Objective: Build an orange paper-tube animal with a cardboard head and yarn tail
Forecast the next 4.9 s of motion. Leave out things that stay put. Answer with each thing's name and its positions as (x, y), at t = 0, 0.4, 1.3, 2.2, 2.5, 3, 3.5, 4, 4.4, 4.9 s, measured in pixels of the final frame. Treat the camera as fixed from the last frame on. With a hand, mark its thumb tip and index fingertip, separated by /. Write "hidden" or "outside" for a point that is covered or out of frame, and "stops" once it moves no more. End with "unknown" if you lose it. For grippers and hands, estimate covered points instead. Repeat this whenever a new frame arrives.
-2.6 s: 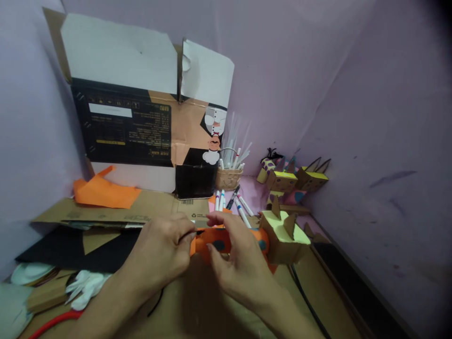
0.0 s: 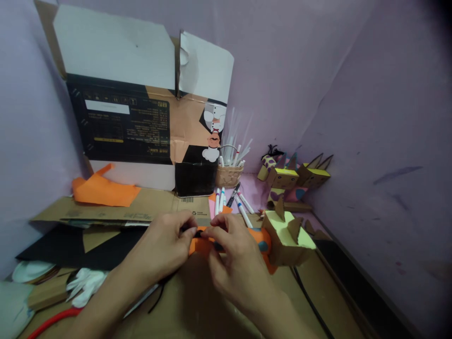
left hand: (194, 229)/(196, 236) (184, 219)/(180, 226) (178, 224)/(184, 222) (193, 235)/(201, 240) (191, 235)/(200, 241) (192, 230)/(193, 224) (198, 232)/(194, 236) (196, 234)/(193, 237) (194, 234)/(193, 236) (194, 222)/(193, 228)

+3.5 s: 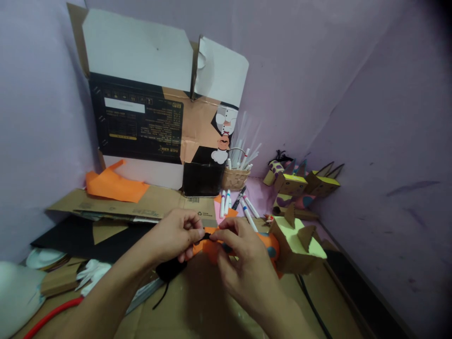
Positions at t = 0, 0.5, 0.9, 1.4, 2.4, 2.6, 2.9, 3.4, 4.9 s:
orange paper-tube animal with cardboard head: (263, 244) (264, 244) (264, 244) (264, 244) (264, 244) (264, 244) (263, 244) (264, 244) (258, 258)
black yarn tail: (205, 236) (204, 236) (205, 236) (200, 237) (207, 237) (207, 237) (206, 236) (198, 238) (190, 254)
ball of black yarn: (170, 269) (170, 269) (170, 269) (170, 269) (170, 269) (170, 269) (170, 269) (170, 269) (182, 266)
left hand: (207, 232)/(202, 236) (204, 234)/(202, 236) (203, 234)/(202, 236) (203, 222)/(201, 228) (210, 232)/(202, 236) (209, 232)/(202, 237) (208, 232)/(202, 238) (200, 223)/(197, 221) (178, 290)/(173, 272)
right hand: (223, 247)/(207, 242) (223, 249)/(208, 243) (223, 249)/(208, 244) (222, 247)/(208, 244) (223, 248)/(208, 243) (224, 247)/(212, 243) (225, 248)/(209, 242) (225, 247)/(211, 246) (248, 298)/(248, 279)

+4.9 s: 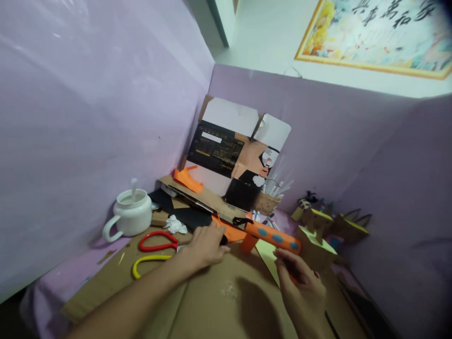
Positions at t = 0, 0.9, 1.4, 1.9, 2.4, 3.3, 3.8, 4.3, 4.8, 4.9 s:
orange paper-tube animal with cardboard head: (284, 241) (284, 241) (284, 241) (276, 231) (291, 238) (296, 249) (299, 254) (301, 259) stops
black yarn tail: (242, 221) (242, 221) (242, 221) (239, 218) (241, 219) (242, 222) (241, 226) (243, 231) stops
ball of black yarn: (222, 240) (169, 180) (159, 196) stops
scissors with red and yellow handles: (173, 250) (173, 250) (156, 235) (187, 247) (223, 261) (227, 267) (228, 262) (231, 262) (232, 258) (233, 258)
left hand: (224, 245)/(221, 236) (172, 183)/(171, 176) (166, 223)/(167, 218) unknown
right hand: (275, 258)/(276, 251) (274, 259)/(268, 256) (276, 260)/(270, 257) (259, 223)/(256, 211) (247, 232)/(245, 211) (245, 234)/(247, 219) (243, 238)/(246, 222) (244, 241)/(248, 232) stops

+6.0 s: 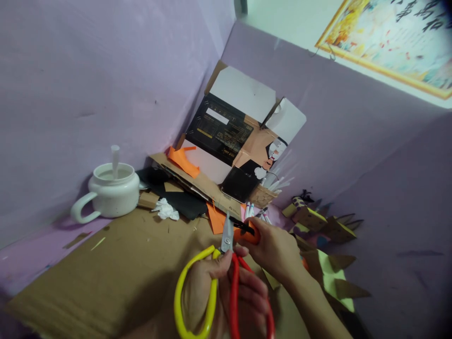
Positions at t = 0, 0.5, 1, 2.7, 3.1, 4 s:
orange paper-tube animal with cardboard head: (302, 263) (302, 264) (303, 263) (286, 252) (286, 252) (292, 248)
left hand: (228, 249)/(249, 252) (232, 246)/(245, 252) (236, 252)/(246, 255) (233, 250)/(242, 250) (236, 258)/(244, 263) (241, 256)/(243, 255)
right hand: (245, 238)/(247, 229) (245, 239)/(248, 232) (245, 239)/(248, 230) (245, 236)/(248, 227) (244, 236)/(247, 227) (240, 219)/(238, 218)

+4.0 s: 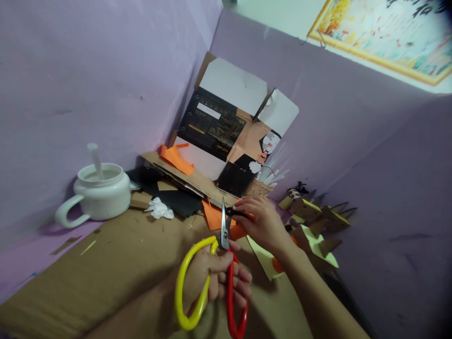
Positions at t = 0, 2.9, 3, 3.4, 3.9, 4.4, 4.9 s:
orange paper-tube animal with cardboard head: (286, 240) (274, 245) (268, 239) (282, 254) (282, 245) (278, 242) (278, 242)
black yarn tail: (234, 213) (243, 240) (241, 233) (237, 226) (238, 215) (234, 207) (242, 211)
scissors with red and yellow handles: (223, 249) (173, 226) stops
left hand: (235, 252)/(237, 250) (248, 246)/(254, 236) (247, 243)/(253, 232) (244, 239)/(254, 224) (245, 230)/(249, 204) (241, 208)/(245, 203) (241, 212)/(243, 216)
right hand: (234, 214)/(232, 214) (261, 201)/(258, 189) (289, 213)/(290, 199) (360, 288)/(333, 247) (308, 280)/(308, 245) (293, 268)/(302, 245) (296, 268)/(302, 247)

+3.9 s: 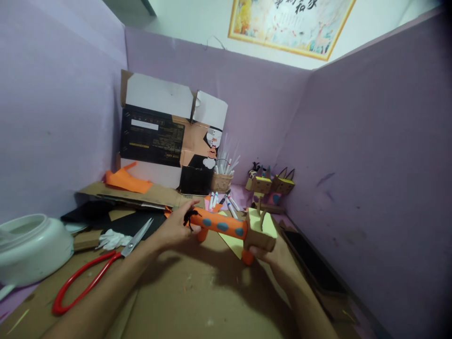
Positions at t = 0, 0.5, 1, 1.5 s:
orange paper-tube animal with cardboard head: (232, 227) (227, 226) (228, 226) (243, 214)
black yarn tail: (190, 217) (181, 211) (192, 212) (212, 191)
left hand: (198, 227)/(201, 202) (187, 209)/(192, 203) (190, 212)/(194, 216) (180, 217)/(185, 215)
right hand: (252, 248)/(255, 217) (243, 242)/(251, 220) (244, 242)/(251, 222) (253, 232)/(268, 222)

